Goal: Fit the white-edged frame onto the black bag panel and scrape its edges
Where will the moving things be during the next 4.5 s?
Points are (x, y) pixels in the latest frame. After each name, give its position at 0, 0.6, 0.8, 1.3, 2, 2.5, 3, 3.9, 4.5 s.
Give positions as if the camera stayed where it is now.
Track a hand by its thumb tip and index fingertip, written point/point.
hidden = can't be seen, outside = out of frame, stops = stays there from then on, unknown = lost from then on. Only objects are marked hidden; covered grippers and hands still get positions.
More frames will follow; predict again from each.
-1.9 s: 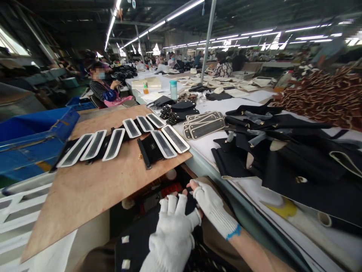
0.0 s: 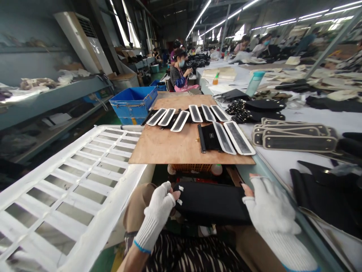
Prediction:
black oblong bag panel: (212, 202) (218, 200) (216, 197) (214, 194) (218, 197) (208, 202) (212, 200) (211, 201) (213, 204)
left hand: (178, 193)/(173, 197) (175, 190)/(174, 186) (175, 186)/(175, 184) (175, 184)/(176, 184) (177, 184)/(179, 182) (184, 182)/(185, 181) (183, 176)/(183, 181) (181, 179)/(181, 181) (208, 211)/(203, 185)
right hand: (245, 185)/(245, 180) (178, 204)/(178, 182) (178, 201)/(178, 182) (175, 197)/(178, 179) (182, 179)/(183, 181) (201, 179)/(205, 182) (230, 177)/(230, 185) (229, 176)/(227, 180) (211, 217)/(210, 183)

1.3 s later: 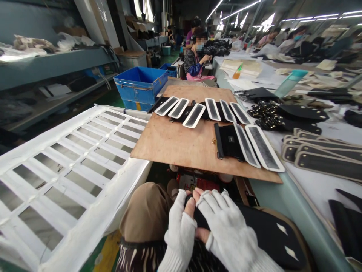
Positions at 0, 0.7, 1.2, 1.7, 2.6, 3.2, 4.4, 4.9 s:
black oblong bag panel: (246, 227) (246, 228) (232, 230) (236, 228) (234, 228) (238, 234) (222, 226) (223, 228)
left hand: (190, 198)/(187, 193) (193, 199)/(192, 193) (201, 198)/(201, 194) (202, 192)/(198, 194) (198, 194)/(194, 192) (231, 244)/(225, 205) (214, 244)/(208, 195) (208, 236)/(206, 195)
right hand: (190, 218)/(194, 192) (198, 193)/(198, 194) (224, 198)/(227, 202) (260, 201)/(255, 208) (259, 199)/(252, 201) (235, 254)/(234, 204) (219, 243)/(219, 200) (217, 244)/(214, 202)

